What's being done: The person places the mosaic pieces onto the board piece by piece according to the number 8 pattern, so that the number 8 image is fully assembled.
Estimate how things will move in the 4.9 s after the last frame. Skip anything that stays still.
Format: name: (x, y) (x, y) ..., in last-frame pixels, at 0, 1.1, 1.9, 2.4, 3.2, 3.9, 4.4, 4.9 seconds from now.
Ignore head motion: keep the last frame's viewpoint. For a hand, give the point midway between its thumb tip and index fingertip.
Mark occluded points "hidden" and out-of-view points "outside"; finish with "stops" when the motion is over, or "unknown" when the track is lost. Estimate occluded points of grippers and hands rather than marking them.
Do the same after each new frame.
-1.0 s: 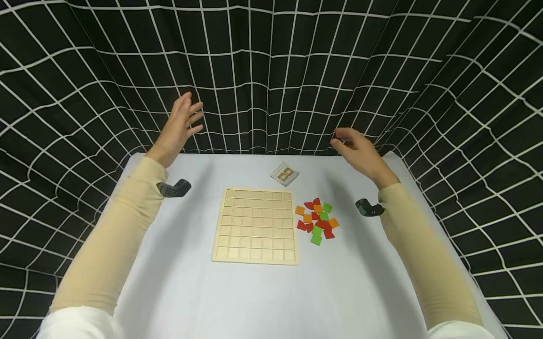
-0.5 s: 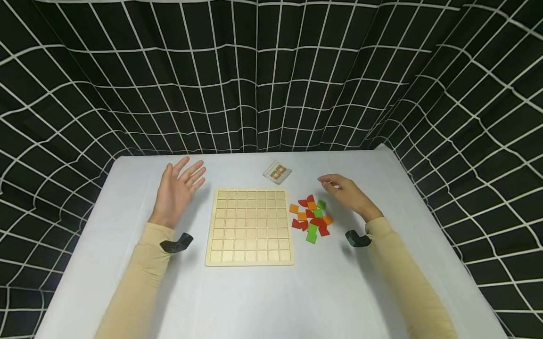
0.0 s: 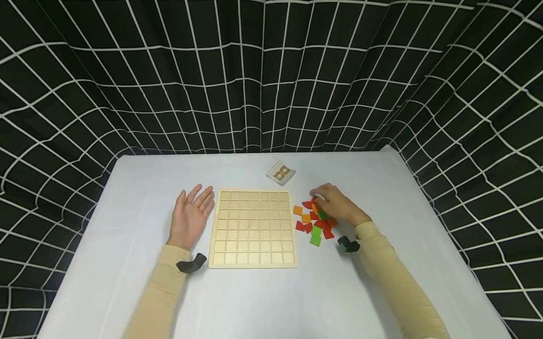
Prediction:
red quarter-circle mosaic piece: (314, 201) (316, 190) (296, 177) (278, 176) (266, 184) (263, 193) stops
right hand: (317, 197) (320, 190) (302, 176) (284, 174) (271, 182) (267, 189) stops

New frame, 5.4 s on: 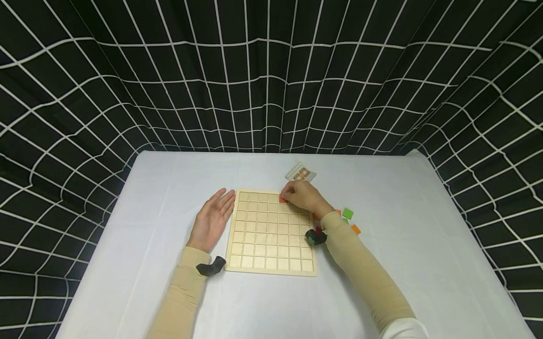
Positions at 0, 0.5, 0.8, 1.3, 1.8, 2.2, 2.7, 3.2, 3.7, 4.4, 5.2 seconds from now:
orange square mosaic piece: (316, 218) (316, 218) (316, 218) (316, 218) (316, 218) (316, 218) (318, 214) (319, 213) (320, 205) (317, 187) (291, 177)
right hand: (287, 195) (288, 195) (291, 191) (311, 187) (322, 199) (322, 209) (323, 214) (324, 213) (326, 205) (323, 185) (300, 175)

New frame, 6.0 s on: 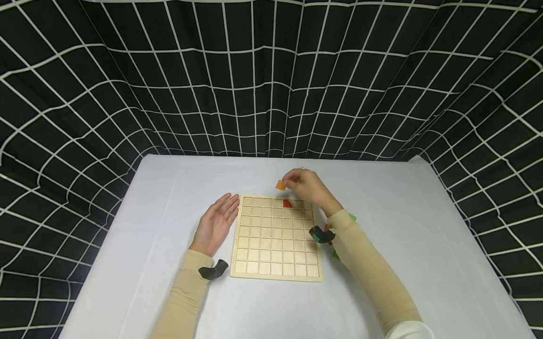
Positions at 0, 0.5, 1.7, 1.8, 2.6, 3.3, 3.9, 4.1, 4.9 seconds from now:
orange square mosaic piece: (281, 186) (278, 195) (278, 203) stops
right hand: (289, 182) (285, 192) (283, 199) (283, 199) (283, 200) (283, 198) (291, 187) (296, 186) (321, 188)

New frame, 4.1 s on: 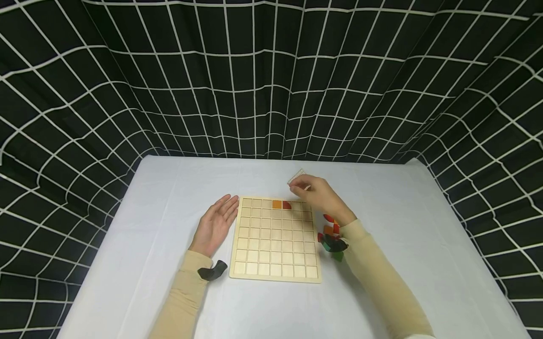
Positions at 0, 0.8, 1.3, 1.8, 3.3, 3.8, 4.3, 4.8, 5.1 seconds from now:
red quarter-circle mosaic piece: (328, 218) (328, 218) (328, 218) (328, 218) (328, 217) (329, 216) (333, 215) (324, 204) (310, 199)
right hand: (295, 188) (320, 189) (328, 197) (332, 205) (334, 216) (333, 217) (334, 217) (328, 204) (317, 198)

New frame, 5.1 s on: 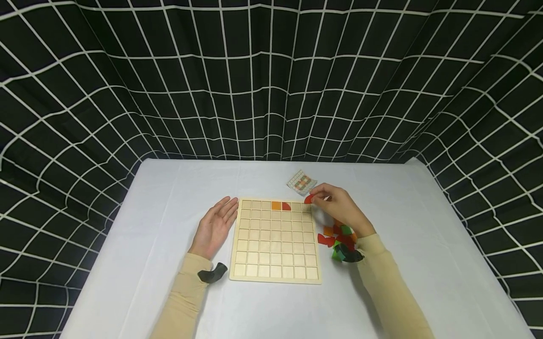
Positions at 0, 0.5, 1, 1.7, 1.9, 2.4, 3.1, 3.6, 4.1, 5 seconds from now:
red quarter-circle mosaic piece: (309, 200) (295, 192) (285, 189) (272, 191) (269, 194) (268, 197) (265, 204) stops
right hand: (316, 198) (303, 190) (293, 187) (281, 190) (277, 191) (276, 194) (273, 200) (274, 202) (273, 202) (301, 183)

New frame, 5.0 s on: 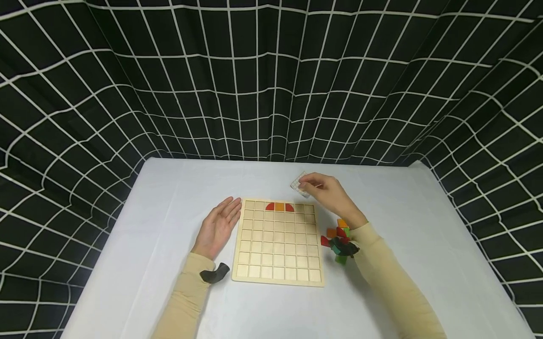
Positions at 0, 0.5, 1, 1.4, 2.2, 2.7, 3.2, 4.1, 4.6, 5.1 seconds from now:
green square mosaic piece: (353, 223) (353, 223) (353, 223) (353, 223) (352, 222) (353, 222) (359, 220) (334, 197) (310, 195) (298, 199)
right hand: (306, 184) (330, 189) (350, 198) (356, 209) (357, 219) (356, 222) (363, 214) (341, 194) (318, 191) (307, 196)

